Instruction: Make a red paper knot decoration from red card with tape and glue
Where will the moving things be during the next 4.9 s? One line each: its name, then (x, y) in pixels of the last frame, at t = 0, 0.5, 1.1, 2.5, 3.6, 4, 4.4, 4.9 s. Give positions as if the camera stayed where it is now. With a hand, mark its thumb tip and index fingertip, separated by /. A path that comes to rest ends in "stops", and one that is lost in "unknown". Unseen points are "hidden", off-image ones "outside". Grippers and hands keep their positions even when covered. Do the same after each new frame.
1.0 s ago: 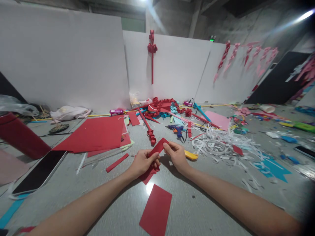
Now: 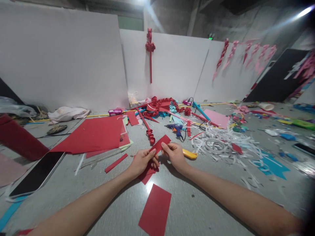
folded red card strip: (160, 144) (160, 145) (160, 144) (155, 148) (155, 150) (155, 151) (154, 153) (155, 155)
left hand: (157, 149)/(158, 159) (157, 149)/(157, 161) (158, 150)/(157, 159) (152, 144)/(153, 153) (153, 148)/(155, 150) (151, 146)/(152, 150) (154, 149)/(155, 150) (154, 152)/(157, 152)
right hand: (162, 143)/(163, 154) (167, 140)/(166, 152) (169, 140)/(166, 152) (161, 145)/(160, 148) (160, 146)/(159, 147) (161, 146)/(159, 144) (159, 153)/(153, 151) (159, 153)/(155, 150)

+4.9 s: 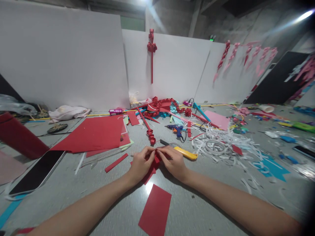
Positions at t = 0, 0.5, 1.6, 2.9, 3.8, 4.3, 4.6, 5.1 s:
folded red card strip: (156, 155) (157, 156) (157, 156) (154, 142) (161, 153) (164, 158) (164, 160) (161, 151)
left hand: (155, 152)/(157, 152) (156, 154)/(158, 153) (155, 154)/(157, 154) (147, 143)/(146, 145) (155, 148)/(157, 152) (160, 154)/(160, 158) (159, 155)/(160, 160) (154, 148)/(154, 153)
right hand: (160, 153)/(155, 151) (160, 154)/(156, 152) (159, 155)/(156, 153) (222, 126)/(222, 126) (167, 158)/(168, 158) (165, 159)/(169, 162) (162, 159)/(168, 163) (166, 153)/(170, 158)

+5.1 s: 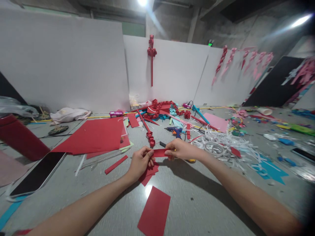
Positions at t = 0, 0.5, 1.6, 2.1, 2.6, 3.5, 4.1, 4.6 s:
folded red card strip: (160, 153) (160, 154) (146, 142) (141, 140) (142, 140) (148, 141) stops
thin white tape roll: (174, 152) (174, 152) (174, 152) (174, 152) (174, 152) (155, 148) (156, 154) (155, 156)
yellow utility knife: (190, 160) (190, 160) (184, 155) (188, 154) (198, 163) (198, 163) hidden hidden
left hand: (154, 150)/(154, 155) (154, 152)/(154, 157) (147, 144)/(149, 150) (142, 143)/(145, 148) (144, 143)/(144, 148) (147, 145)/(146, 145) stops
right hand: (165, 155)/(169, 160) (164, 157)/(167, 160) (178, 154)/(187, 154) (187, 155)/(190, 154) (178, 159)/(180, 157) (164, 151)/(161, 151) (164, 152)/(159, 148) (164, 159)/(158, 152)

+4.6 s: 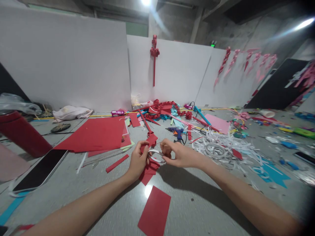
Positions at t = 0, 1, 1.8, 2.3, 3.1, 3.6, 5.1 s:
folded red card strip: (151, 141) (150, 142) (145, 141) (151, 144) (159, 153) stops
thin white tape roll: (157, 156) (156, 155) (158, 150) (166, 148) (168, 160) stops
left hand: (149, 145)/(149, 145) (149, 144)/(148, 144) (146, 143)/(143, 139) (149, 146)/(148, 148) (155, 150)/(156, 150) (156, 150)/(158, 152) (157, 151)/(158, 155)
right hand: (165, 158)/(160, 151) (162, 157)/(158, 154) (163, 146)/(159, 144) (164, 143)/(161, 144) (158, 149)/(159, 150) (160, 149)/(161, 152) (160, 150)/(160, 153)

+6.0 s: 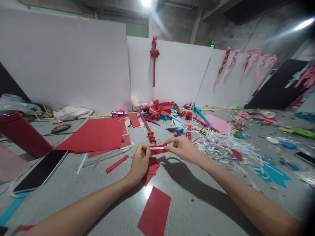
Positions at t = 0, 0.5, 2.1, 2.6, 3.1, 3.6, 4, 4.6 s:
folded red card strip: (158, 151) (159, 151) (159, 155) (161, 160) (160, 163) (161, 167) (161, 171) (160, 168)
thin white tape roll: (158, 148) (158, 148) (157, 151) (161, 155) (162, 156) (165, 159) (165, 158) (163, 154)
yellow utility knife: (199, 164) (199, 164) (199, 164) (199, 164) (199, 164) (199, 164) (199, 164) (191, 157)
left hand: (150, 146)/(149, 152) (150, 147)/(148, 153) (151, 147)/(154, 155) (161, 155)/(162, 160) (163, 158)/(163, 164) (164, 161)/(162, 167) (163, 159)/(165, 165) (161, 159)/(164, 164)
right hand: (165, 147)/(164, 147) (165, 146)/(164, 146) (166, 149)/(168, 154) (167, 153)/(166, 156) (167, 155)/(161, 152) (168, 155)/(170, 158) (165, 153)/(166, 157) (176, 148)/(176, 148)

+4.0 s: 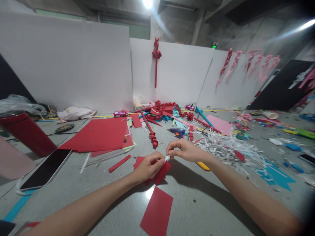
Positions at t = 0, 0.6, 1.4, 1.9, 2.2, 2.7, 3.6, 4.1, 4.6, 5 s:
folded red card strip: (163, 171) (162, 168) (159, 166) (159, 167) (159, 167) (158, 166) (157, 164) (163, 165) stops
thin white tape roll: (167, 158) (165, 154) (161, 150) (161, 150) (162, 150) (160, 149) (157, 147) (166, 156) (165, 152) (166, 152)
yellow utility knife: (202, 165) (194, 158) (185, 151) (177, 159) (177, 160) (178, 159) (185, 154) (197, 162) stops
left hand: (166, 159)/(167, 165) (163, 159)/(166, 164) (160, 154)/(163, 159) (161, 155)/(161, 161) (161, 155)/(160, 163) (159, 154)/(160, 161) (158, 152)/(160, 156) (164, 158)/(167, 161) (164, 159)/(164, 162) (164, 159)/(163, 165)
right hand: (168, 154)/(168, 157) (178, 149)/(178, 149) (187, 155)/(182, 152) (180, 164)/(174, 160) (180, 165)/(174, 161) (180, 164)/(173, 159) (187, 156)/(184, 153) (170, 157)/(164, 154) (170, 156)/(168, 155) (170, 156)/(169, 156)

